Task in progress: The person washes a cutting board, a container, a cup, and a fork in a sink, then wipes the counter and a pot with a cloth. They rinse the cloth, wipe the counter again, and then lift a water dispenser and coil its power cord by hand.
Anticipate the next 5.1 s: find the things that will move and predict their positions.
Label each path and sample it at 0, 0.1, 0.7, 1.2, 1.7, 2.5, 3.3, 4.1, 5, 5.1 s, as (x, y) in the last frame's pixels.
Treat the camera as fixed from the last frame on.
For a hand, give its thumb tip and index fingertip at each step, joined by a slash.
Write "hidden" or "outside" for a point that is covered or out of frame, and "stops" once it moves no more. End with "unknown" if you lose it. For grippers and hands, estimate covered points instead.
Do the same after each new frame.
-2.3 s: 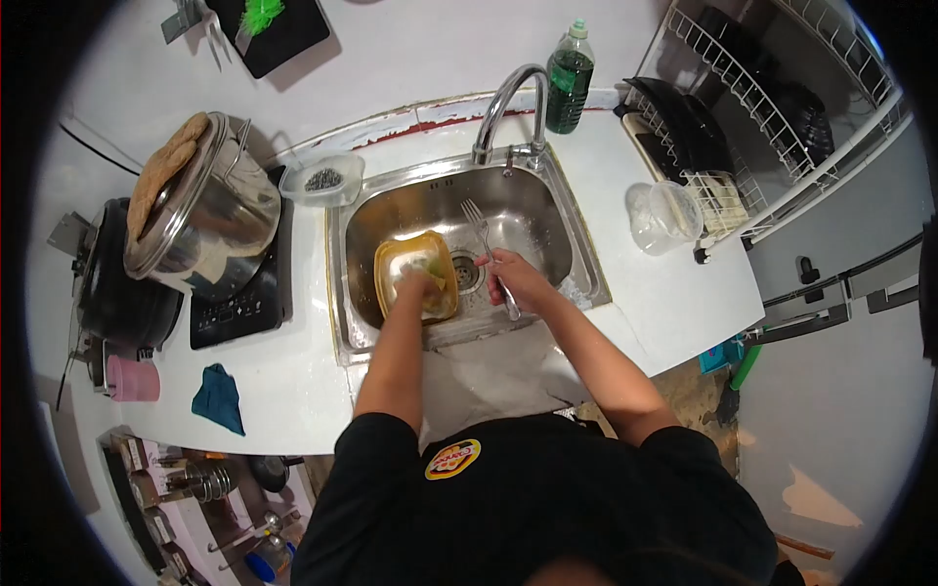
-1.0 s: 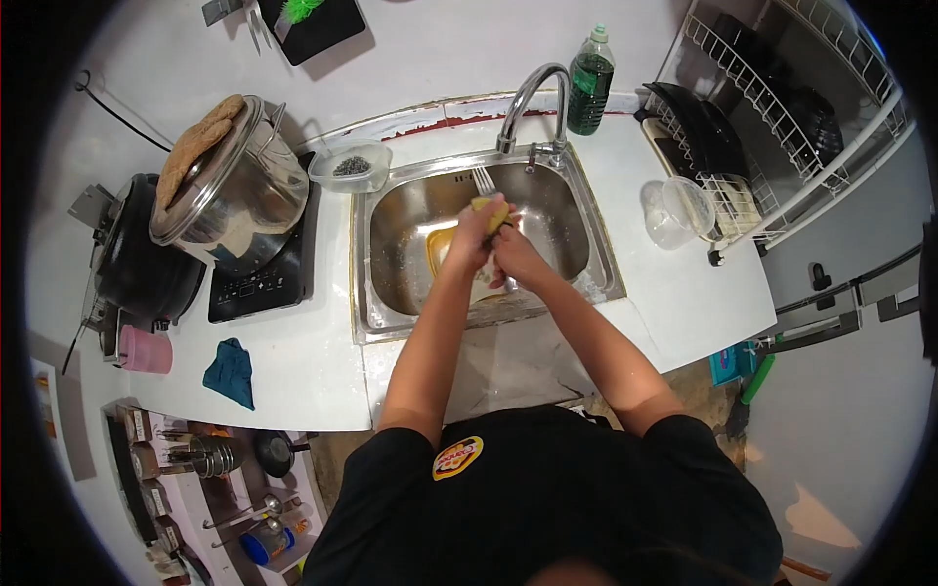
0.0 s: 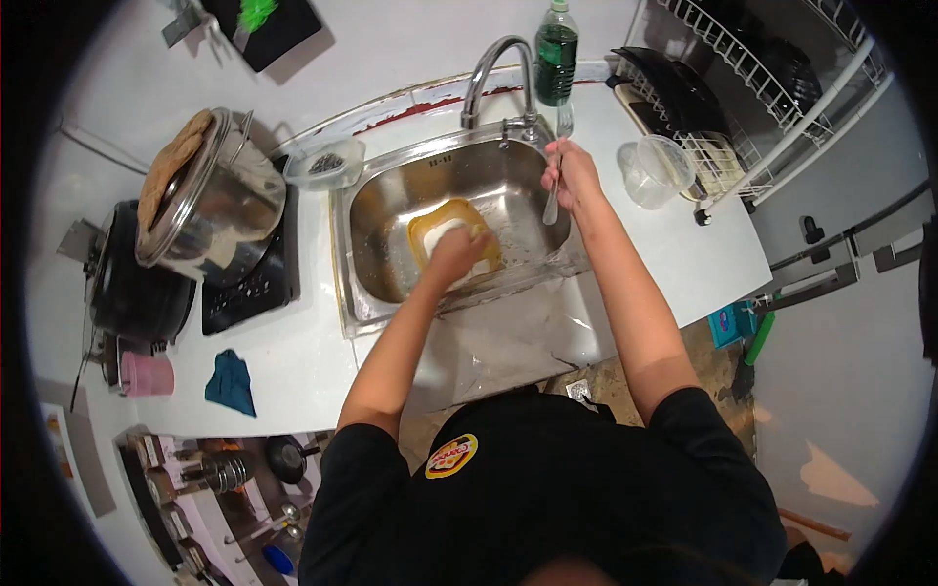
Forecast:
metal fork: (558, 161) (549, 203) (483, 212) (457, 237) (517, 202) (621, 147) (480, 234) (482, 215) (484, 193) (480, 186)
yellow and green sponge: (450, 195) (452, 196) (462, 205) (439, 207) (428, 176) (410, 125) (420, 125) stops
orange plastic tub: (453, 242) (453, 242) (453, 242) (453, 242) (440, 168) (429, 106) (411, 116) stops
round clear plastic cup: (655, 170) (655, 170) (655, 170) (655, 170) (655, 170) (660, 155) hidden (470, 242) stops
left hand: (493, 237)/(472, 244) (481, 241)/(464, 235) (449, 195)/(466, 195) (415, 194)/(433, 192) (406, 257)/(390, 248) (403, 132)/(416, 138) (483, 165)/(493, 173) (498, 171)/(498, 173) (479, 151)/(487, 152) (474, 145)/(482, 145)
right hand: (553, 146)/(546, 150) (547, 164)/(539, 166) (483, 212)/(483, 211) (465, 248)/(464, 239) (378, 240)/(380, 235) (634, 168)/(639, 166) (515, 238)/(514, 238) (477, 190)/(470, 193) (477, 176)/(464, 178) (474, 187)/(464, 189)

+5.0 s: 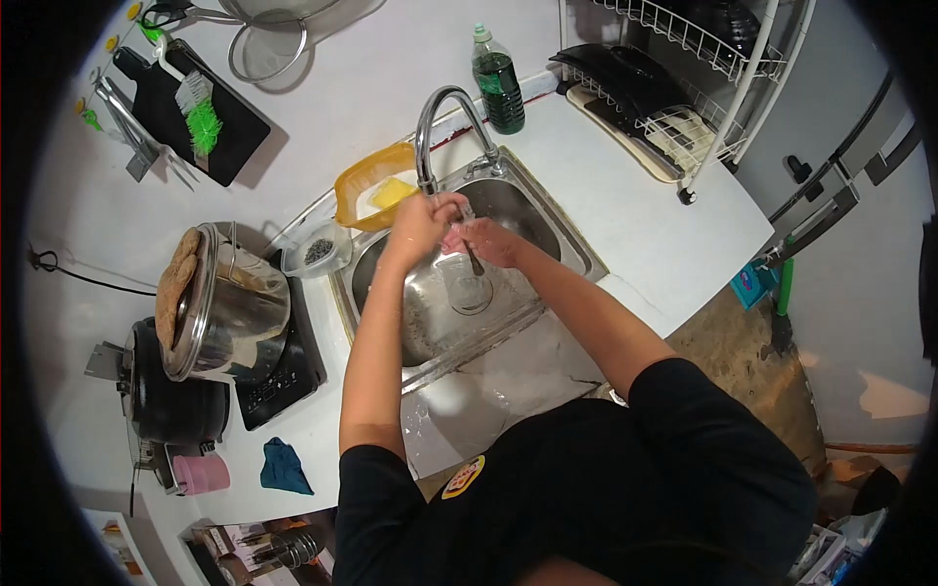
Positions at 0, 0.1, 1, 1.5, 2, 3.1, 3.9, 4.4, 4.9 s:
metal fork: (466, 243) (462, 237) (452, 234) (458, 241) (515, 218) (677, 18) (663, 11) stops
round clear plastic cup: (467, 289) (467, 289) (467, 289) (467, 289) (467, 289) (468, 293) (479, 224) (462, 242) (461, 236)
left hand: (447, 209)/(454, 206) (440, 205)/(449, 201) (420, 208)/(430, 203) (426, 209)/(434, 203) (471, 205)/(476, 205) (479, 281)/(473, 276) (482, 222)/(488, 212) (478, 225)/(476, 224) (495, 237)/(492, 226)
right hand: (454, 231)/(443, 236) (455, 240)/(447, 244) (464, 262)/(463, 270) (472, 257)/(472, 272) (539, 233)/(543, 247) (706, 32)/(704, 47) (507, 202)/(489, 212) (485, 211)/(460, 223) (485, 209)/(466, 224)

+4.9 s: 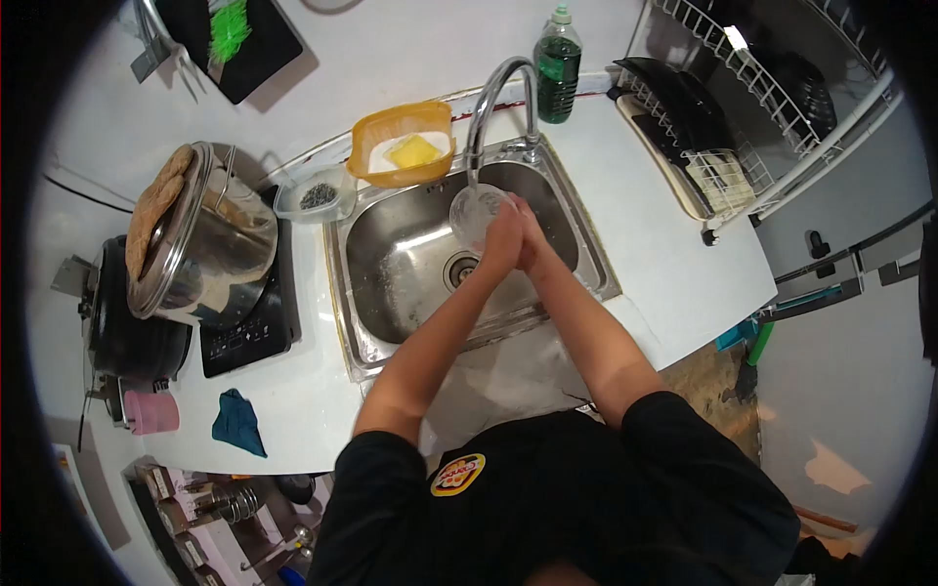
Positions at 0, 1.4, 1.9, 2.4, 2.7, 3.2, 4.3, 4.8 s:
yellow and green sponge: (412, 152) (434, 185) hidden hidden hidden (484, 236) (493, 196) (498, 197)
round clear plastic cup: (481, 217) (488, 226) (479, 243) (475, 259) (475, 250) (468, 239) (503, 263) (494, 263)
left hand: (516, 227)/(515, 214) (458, 178)/(452, 181) (503, 237)/(501, 237) (498, 259)/(494, 255) (500, 238)/(497, 236) (499, 233)/(506, 230) (494, 202)/(480, 203) (490, 203)/(485, 203)
right hand: (512, 195)/(487, 204) (519, 211)/(489, 208) (503, 217)/(501, 228) (503, 225)/(483, 235) (502, 223)/(479, 228) (491, 213)/(482, 223) (489, 216)/(486, 218) (488, 222)/(485, 229)

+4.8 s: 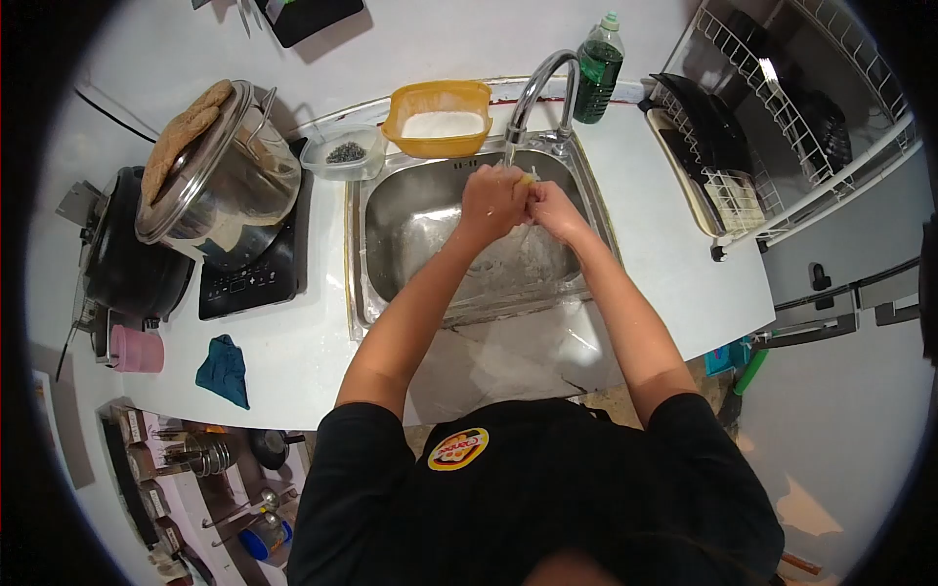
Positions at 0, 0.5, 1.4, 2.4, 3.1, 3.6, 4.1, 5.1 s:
yellow and green sponge: (525, 182) (457, 107) (459, 115) stops
round clear plastic cup: (516, 239) (505, 217) (509, 189) (618, 152) (745, 190) (762, 197) stops
rectangular clear plastic container: (344, 152) (344, 152) (344, 152) (344, 152) (344, 152) (344, 152) (350, 154) (502, 214)
steel wool scrubber: (346, 154) (346, 154) (346, 154) (346, 154) (346, 154) (346, 154) (350, 154) (481, 141)
teal cloth: (223, 371) (223, 371) (223, 371) (223, 371) (223, 371) (258, 350) (346, 334) (346, 334)
left hand: (520, 182)/(515, 182) (449, 99)/(450, 95) (492, 219)/(496, 211) (518, 208)/(530, 211) (346, 281)/(355, 280) (268, 341)/(247, 334) (356, 185)/(352, 153) (483, 154)/(481, 131)
right hand: (514, 200)/(510, 207) (508, 216)/(510, 220) (515, 190)/(516, 173) (610, 184)/(627, 140) (733, 160)/(754, 149) (477, 175)/(488, 193) (467, 167)/(466, 182) (544, 198)/(528, 207)

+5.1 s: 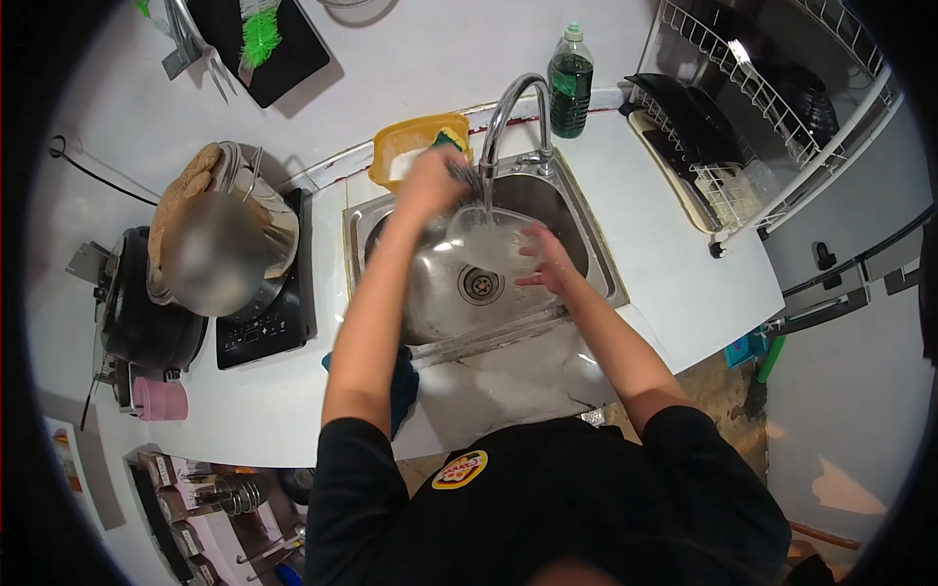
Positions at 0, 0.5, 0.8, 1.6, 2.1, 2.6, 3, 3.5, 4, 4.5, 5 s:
rectangular clear plastic container: (495, 242) (477, 229) (477, 243) (500, 262) (488, 247) (488, 240) (505, 238) (491, 247) (598, 208) (705, 103) (739, 126)
steel wool scrubber: (463, 174) (408, 155) stops
left hand: (464, 189)/(459, 167) (488, 235)/(487, 234) (506, 246)/(503, 244) (493, 216)/(499, 225) (497, 208)/(501, 205) (480, 217)/(487, 212) (493, 199)/(499, 206) (500, 196)/(503, 193) (495, 240)/(490, 242) (513, 244)/(517, 236) (412, 276)/(414, 274)
right hand: (532, 223)/(519, 233) (519, 200)/(505, 210) (521, 214)/(505, 225) (485, 212)/(490, 214) (525, 233)/(510, 218) (467, 234)/(468, 213) (517, 206)/(513, 206) (487, 232)/(477, 218) (597, 211)/(592, 155) (724, 138)/(710, 86) (742, 122)/(744, 99)

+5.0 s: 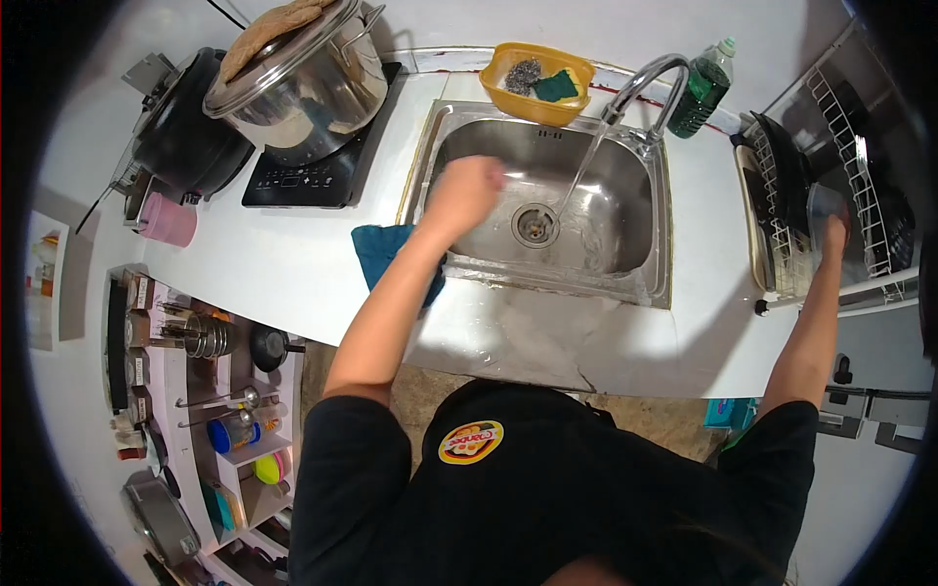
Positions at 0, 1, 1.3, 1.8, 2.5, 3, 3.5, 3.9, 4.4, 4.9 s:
teal cloth: (390, 261) (436, 120) (413, 193) (534, 315) (661, 358) (685, 258) (713, 348) (725, 209) (701, 189) (745, 364)
left hand: (490, 181)/(492, 181) (460, 125)/(440, 96) (405, 186)/(418, 169) (540, 355)/(558, 319) (601, 205)/(606, 200) (625, 174)/(625, 153) (707, 344)/(722, 328) (724, 205)/(724, 186) (685, 184)/(674, 165) (738, 375)/(745, 339)
right hand: (831, 212)/(843, 194) (565, 160)/(554, 176) (575, 148)/(558, 165) (544, 342)/(545, 323) (633, 370)/(650, 336) (652, 262)/(679, 228) (703, 350)/(730, 330) (721, 206)/(727, 191) (680, 183)/(674, 162) (732, 371)/(752, 350)

